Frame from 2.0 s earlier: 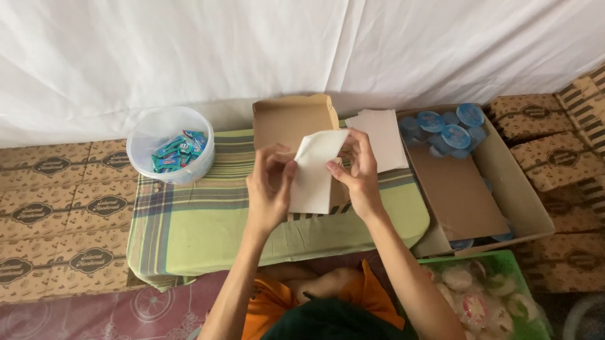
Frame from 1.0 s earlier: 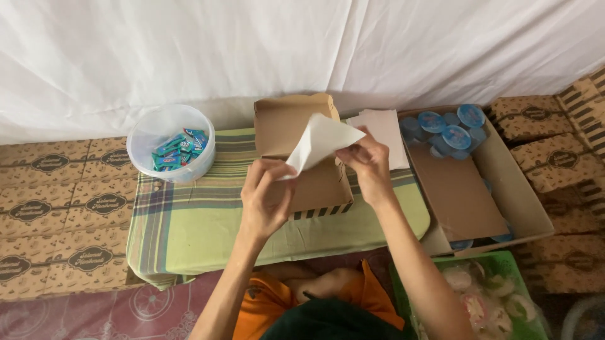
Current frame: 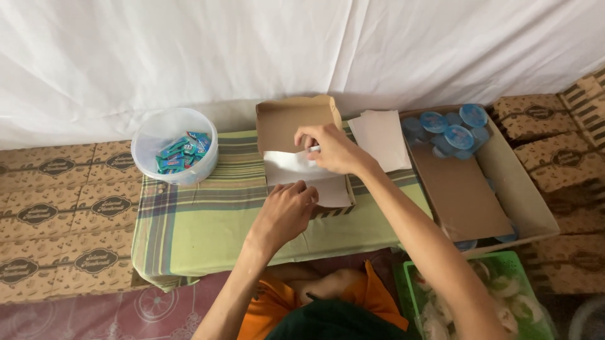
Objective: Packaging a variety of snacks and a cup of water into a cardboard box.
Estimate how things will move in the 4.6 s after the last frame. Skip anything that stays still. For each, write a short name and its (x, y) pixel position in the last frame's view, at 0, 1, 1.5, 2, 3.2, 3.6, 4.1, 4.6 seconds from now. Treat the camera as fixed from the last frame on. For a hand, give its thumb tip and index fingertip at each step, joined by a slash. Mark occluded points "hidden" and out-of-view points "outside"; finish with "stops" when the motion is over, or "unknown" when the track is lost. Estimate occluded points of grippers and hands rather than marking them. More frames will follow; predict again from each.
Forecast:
white paper napkin: (302, 178) (293, 187) (297, 181) (299, 181) (294, 186) (294, 186) (294, 183) (294, 181)
left hand: (312, 203)/(314, 199) (255, 168)/(247, 154) (263, 171)/(261, 160) stops
right hand: (310, 158)/(297, 147) (300, 157)/(292, 151) (284, 197)/(276, 180) (290, 191)/(283, 175) (290, 175)/(286, 168) (279, 178)/(273, 167) (291, 175)/(288, 165) (297, 194)/(291, 181)

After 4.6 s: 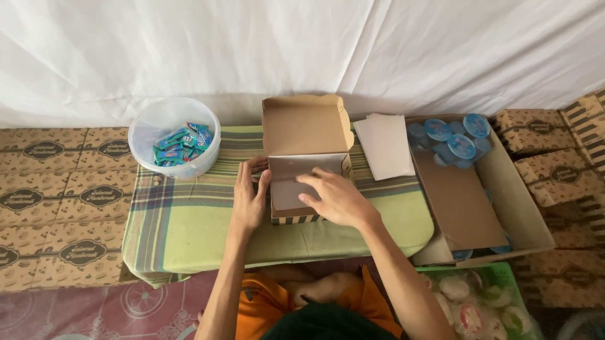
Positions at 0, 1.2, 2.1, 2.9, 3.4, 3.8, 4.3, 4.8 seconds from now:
right hand: (304, 197)/(297, 182) (310, 187)/(302, 182) (313, 167)/(306, 159) (302, 172)/(293, 159) (304, 171)/(283, 156) (310, 169)/(287, 155) (300, 185)/(286, 169) (289, 190)/(291, 174)

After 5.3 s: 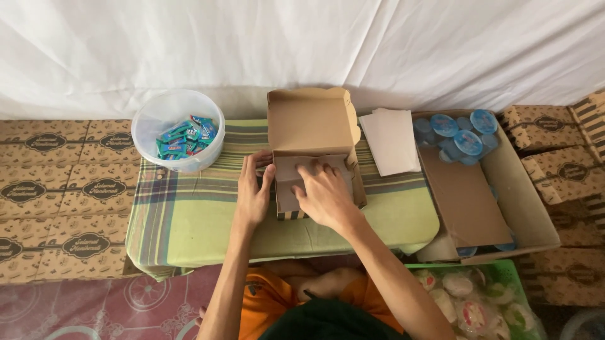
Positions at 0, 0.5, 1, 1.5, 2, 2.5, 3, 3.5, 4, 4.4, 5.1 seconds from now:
white paper napkin: (304, 178) (305, 183) (305, 183) (305, 183) (307, 182) (308, 183) (326, 180) stops
water cup with blue lid: (466, 145) (466, 145) (466, 145) (466, 145) (466, 145) (466, 145) (466, 145) (466, 145) (466, 145) (471, 158) (469, 167)
right hand: (295, 187)/(300, 168) (313, 157)/(299, 131) (314, 155)/(298, 119) (295, 180)/(307, 178) (297, 189)/(306, 178) (300, 188)/(306, 174) (353, 162)/(343, 151) (448, 170)/(467, 145) (453, 173)/(479, 140) (456, 159)/(480, 155) (492, 152)/(475, 155)

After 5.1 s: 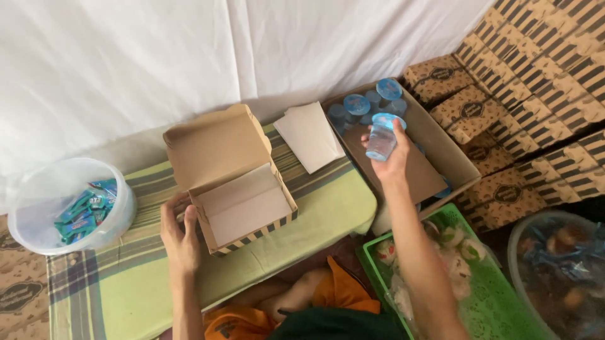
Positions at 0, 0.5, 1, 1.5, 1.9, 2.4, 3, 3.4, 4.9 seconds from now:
water cup with blue lid: (383, 138) (314, 193) (254, 208) (221, 212) (212, 216) (213, 220) (213, 223) (217, 221) (217, 221)
left hand: (192, 206)/(185, 195) (188, 208)/(185, 196) (186, 210)/(183, 197) (178, 208)/(178, 192) (176, 212)/(178, 194) (174, 214)/(178, 195) (172, 214)/(177, 194) (174, 214)/(178, 196) (182, 210)/(178, 193)
right hand: (396, 119)/(386, 125) (309, 193)/(313, 157) (232, 212)/(242, 178) (194, 216)/(225, 196) (187, 214)/(213, 190) (188, 219)/(215, 194) (196, 205)/(213, 197) (239, 193)/(235, 185) (365, 166)/(371, 160)

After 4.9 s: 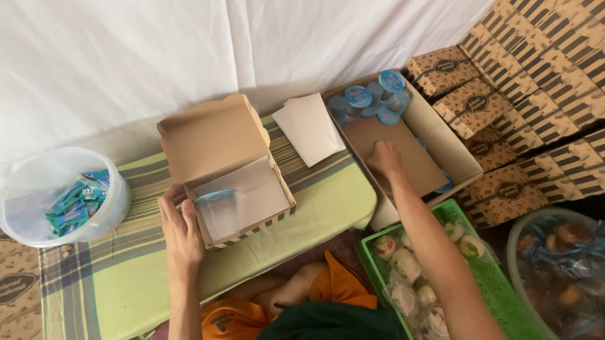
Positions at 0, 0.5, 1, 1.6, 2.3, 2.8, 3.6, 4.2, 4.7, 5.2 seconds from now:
thin clear straw: hidden hidden (368, 147) (271, 153) (216, 168) (220, 183) (219, 189) hidden hidden hidden
right hand: (370, 161)/(376, 154) (364, 161)/(376, 153) (366, 153)/(369, 148) (286, 157)/(290, 152) (240, 176)/(238, 176) (249, 175)/(241, 179) (248, 177)/(237, 180) (242, 171)/(234, 174) (307, 164)/(301, 163) (287, 177)/(288, 184)

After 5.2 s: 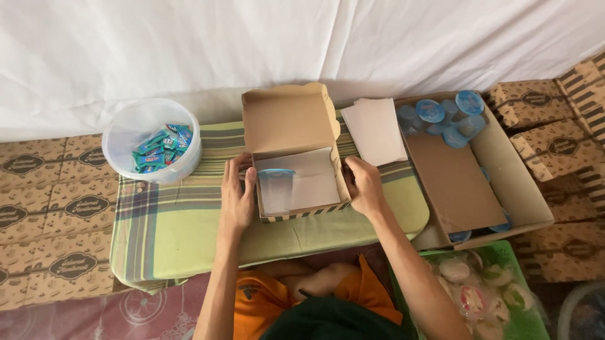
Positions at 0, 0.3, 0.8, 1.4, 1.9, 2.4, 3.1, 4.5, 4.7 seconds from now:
wrapped white and pink cake: (454, 269) (454, 269) (454, 269) (454, 269) (454, 269) (454, 269) (454, 269) (496, 263) (500, 249)
left hand: (252, 169)/(253, 155) (252, 167)/(253, 155) (252, 165)/(254, 152) (269, 180)/(261, 153) (260, 175)/(256, 153) stops
right hand: (344, 168)/(343, 175) (342, 167)/(343, 175) (344, 168)/(342, 173) (347, 165)/(346, 176) (348, 170)/(343, 173) (404, 181)/(409, 200) (443, 278)/(436, 264) (517, 287)/(522, 253) (534, 276)/(520, 225)

